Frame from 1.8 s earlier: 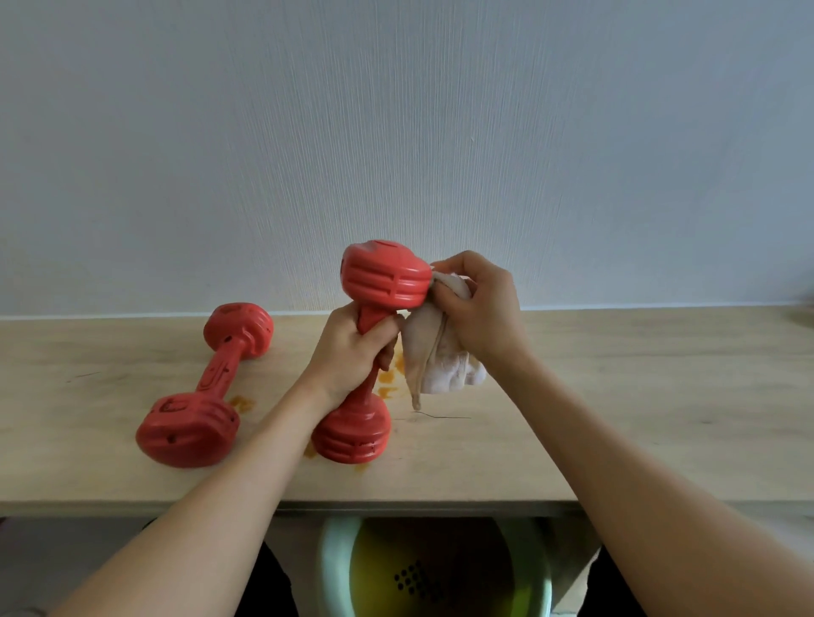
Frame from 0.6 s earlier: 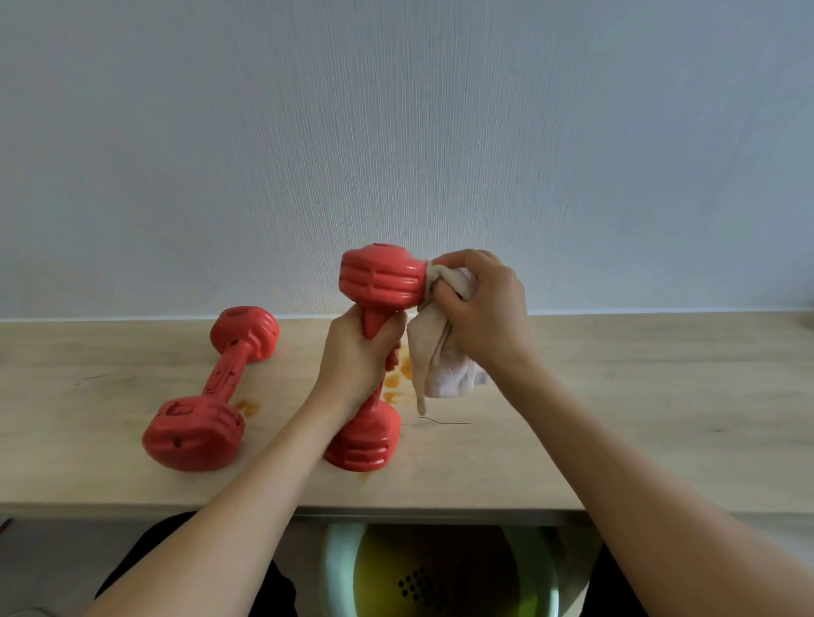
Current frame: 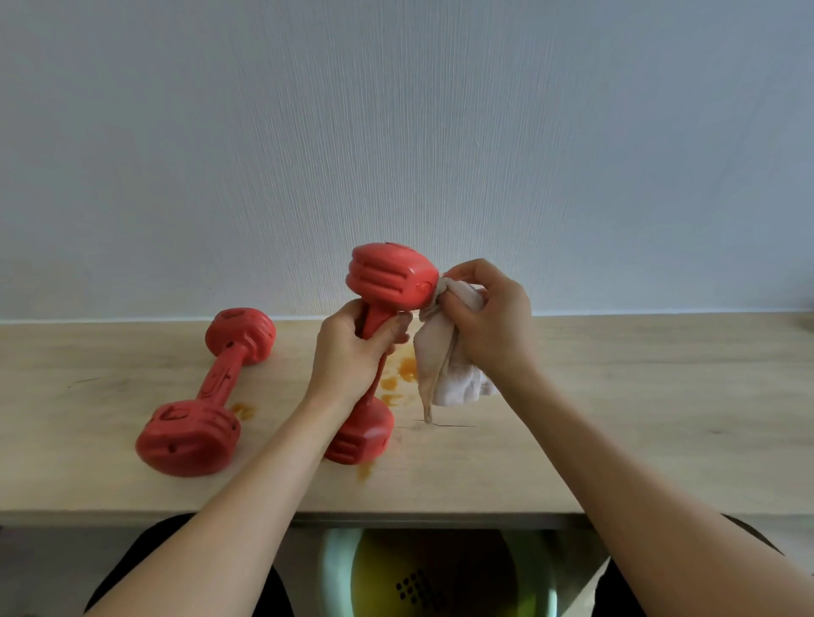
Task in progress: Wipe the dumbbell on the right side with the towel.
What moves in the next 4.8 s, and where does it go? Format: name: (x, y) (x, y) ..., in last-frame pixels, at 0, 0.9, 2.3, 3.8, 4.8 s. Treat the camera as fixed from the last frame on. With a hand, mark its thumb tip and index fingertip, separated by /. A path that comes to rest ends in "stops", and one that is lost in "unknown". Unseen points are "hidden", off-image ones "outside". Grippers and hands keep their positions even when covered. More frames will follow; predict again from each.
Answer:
red dumbbell: (374, 356) (377, 358) (350, 358) (357, 361) (369, 362)
stained white towel: (448, 349) (429, 327) (451, 354) (433, 390) (455, 356)
left hand: (405, 311)/(397, 311) (403, 309)/(392, 315) (383, 312)/(372, 314) (398, 316)/(384, 322) (390, 318)/(387, 334)
right hand: (444, 294)/(442, 284) (432, 265)/(433, 276) (455, 297)/(443, 290) (384, 358)/(404, 323) (427, 274)/(430, 272)

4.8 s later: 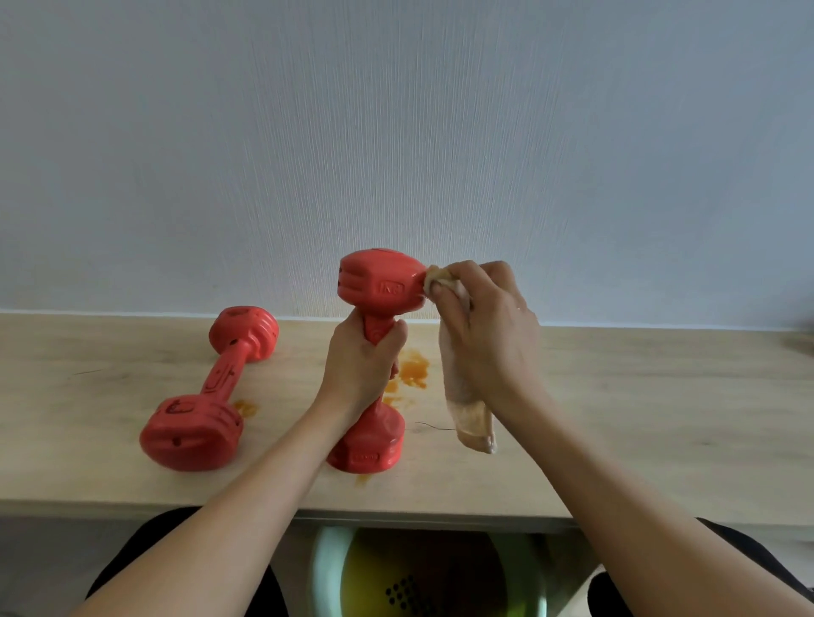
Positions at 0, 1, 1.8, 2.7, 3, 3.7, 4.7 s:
stained white towel: (460, 360) (450, 358) (425, 360) (425, 346) (439, 355) (437, 354) (425, 364)
right hand: (437, 279)/(438, 277) (441, 277)/(439, 283) (411, 288)/(421, 289) (424, 278)/(419, 278) (442, 274)/(431, 273) (434, 287)/(437, 284) (414, 299)/(404, 291)

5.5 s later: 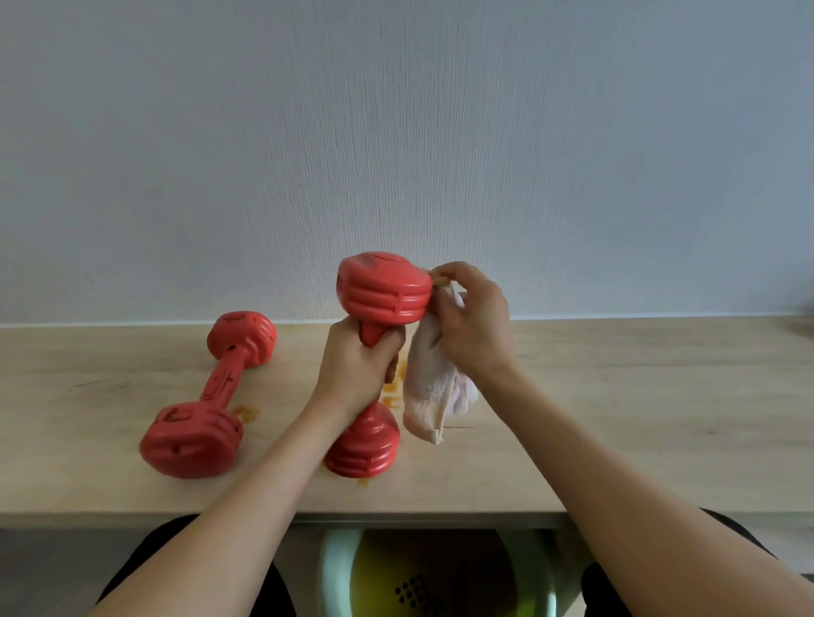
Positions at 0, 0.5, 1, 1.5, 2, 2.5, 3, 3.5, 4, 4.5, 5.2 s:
red dumbbell: (373, 366) (370, 368) (380, 366) (392, 370) (393, 367) (387, 358) (400, 367) (404, 366) (403, 365) (391, 355) (382, 357)
stained white towel: (434, 364) (442, 364) (450, 359) (474, 314) (473, 333) (497, 329) (467, 304) (481, 346) (493, 307) (466, 324) (417, 296)
left hand: (396, 327)/(394, 358) (402, 329)/(393, 358) (411, 332)/(400, 364) (423, 335)/(413, 364) (421, 330)/(412, 349) (406, 318)/(405, 332) (427, 331)/(418, 344) (436, 332)/(424, 348) (441, 344)/(426, 353) (418, 315)/(407, 330) (412, 330)/(403, 324)
right hand: (435, 289)/(422, 285) (431, 283)/(419, 279) (445, 273)/(430, 274) (441, 207)/(441, 257) (428, 234)/(446, 283) (443, 248)/(439, 245) (376, 237)/(382, 262) (379, 279)/(369, 294) (436, 246)/(430, 272) (461, 247)/(448, 285) (411, 272)/(398, 237)

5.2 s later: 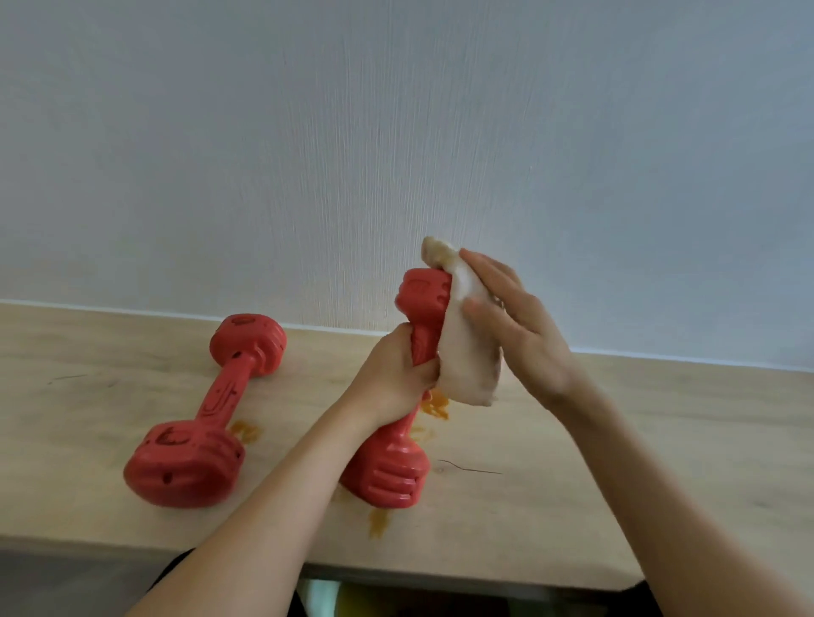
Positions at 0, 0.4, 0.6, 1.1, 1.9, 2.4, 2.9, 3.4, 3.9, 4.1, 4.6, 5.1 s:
red dumbbell: (411, 387) (422, 395) (421, 393) (423, 398) (433, 397) (435, 397) (448, 401) (462, 388) (450, 390) (451, 389) (462, 389) (451, 381)
stained white towel: (464, 326) (467, 328) (445, 309) (461, 323) (446, 311) (454, 315) (499, 336) (512, 320) (505, 316) (502, 320) (518, 330) (506, 316)
left hand: (447, 358)/(439, 352) (469, 403)/(454, 363) (454, 381)/(451, 383) (442, 392)/(440, 362) (454, 388)/(458, 385) (457, 391)/(461, 381) (478, 407)/(473, 370) (480, 388)/(465, 358) (469, 399)/(467, 375) (471, 399)/(471, 379) (486, 404)/(488, 375) (466, 392)/(461, 361)
right hand: (461, 298)/(449, 256) (437, 349)/(467, 263) (410, 322)/(466, 256) (429, 327)/(455, 265) (409, 316)/(459, 262) (418, 320)/(465, 266) (458, 345)/(481, 288) (464, 322)/(509, 279) (454, 329)/(489, 272) (449, 324)/(497, 273) (473, 337)/(503, 288) (448, 331)/(505, 266)

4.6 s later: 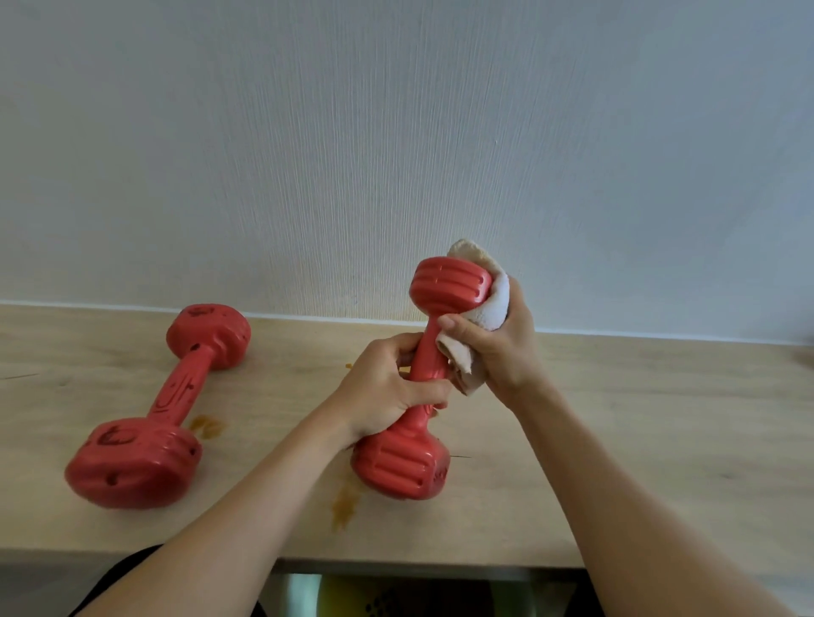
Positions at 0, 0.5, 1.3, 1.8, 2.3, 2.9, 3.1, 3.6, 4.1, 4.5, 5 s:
red dumbbell: (426, 374) (415, 367) (419, 374) (416, 369) (412, 369) (365, 366) (387, 348) (428, 323) (447, 388) (450, 386) (419, 361)
stained white towel: (482, 312) (467, 297) (476, 306) (474, 296) (485, 314) (479, 368) (428, 368) (459, 334) (485, 307) (484, 308) (516, 329)
left hand: (450, 388)/(453, 359) (432, 377)/(426, 346) (454, 373)/(440, 354) (454, 361)/(434, 330) (447, 361)/(435, 337) (382, 327)/(381, 321) (409, 325)/(401, 312) (420, 351)/(407, 351) (460, 374)/(465, 382) (460, 391)/(466, 383) (445, 346)/(449, 331)
right hand: (434, 321)/(468, 269) (407, 315)/(466, 246) (425, 317)/(464, 260) (412, 318)/(471, 251) (435, 323)/(463, 285) (410, 358)/(425, 350) (370, 406)/(393, 366) (428, 359)/(440, 334) (462, 351)/(459, 346) (464, 357)/(452, 330) (502, 319)/(519, 301)

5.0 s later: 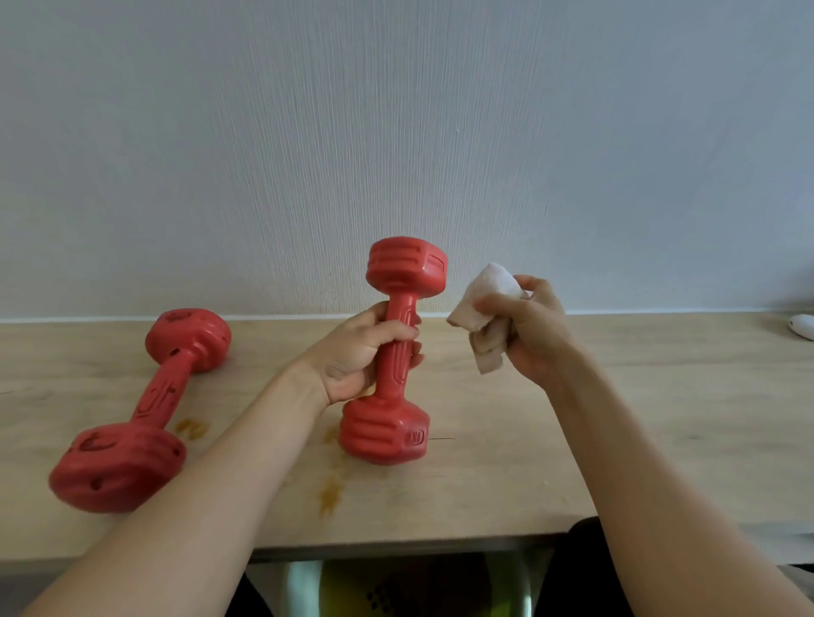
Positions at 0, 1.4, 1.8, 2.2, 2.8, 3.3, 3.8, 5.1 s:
red dumbbell: (396, 350) (384, 342) (381, 341) (383, 343) (388, 347) (390, 346) (401, 349) (374, 349)
stained white towel: (488, 313) (426, 290) (420, 285) (427, 276) (434, 264) (430, 261) (472, 307) (441, 312)
left hand: (419, 333)/(423, 319) (419, 302)/(402, 299) (417, 300)/(402, 303) (405, 313)/(398, 308) (423, 317)/(407, 313) (419, 317)/(408, 313) (438, 331)/(428, 324) (393, 310)/(393, 332)
right hand: (473, 303)/(490, 285) (428, 273)/(420, 236) (424, 281)/(410, 248) (431, 279)/(420, 240) (449, 277)/(428, 235) (445, 281)/(428, 239) (469, 292)/(468, 263) (447, 264)/(442, 271)

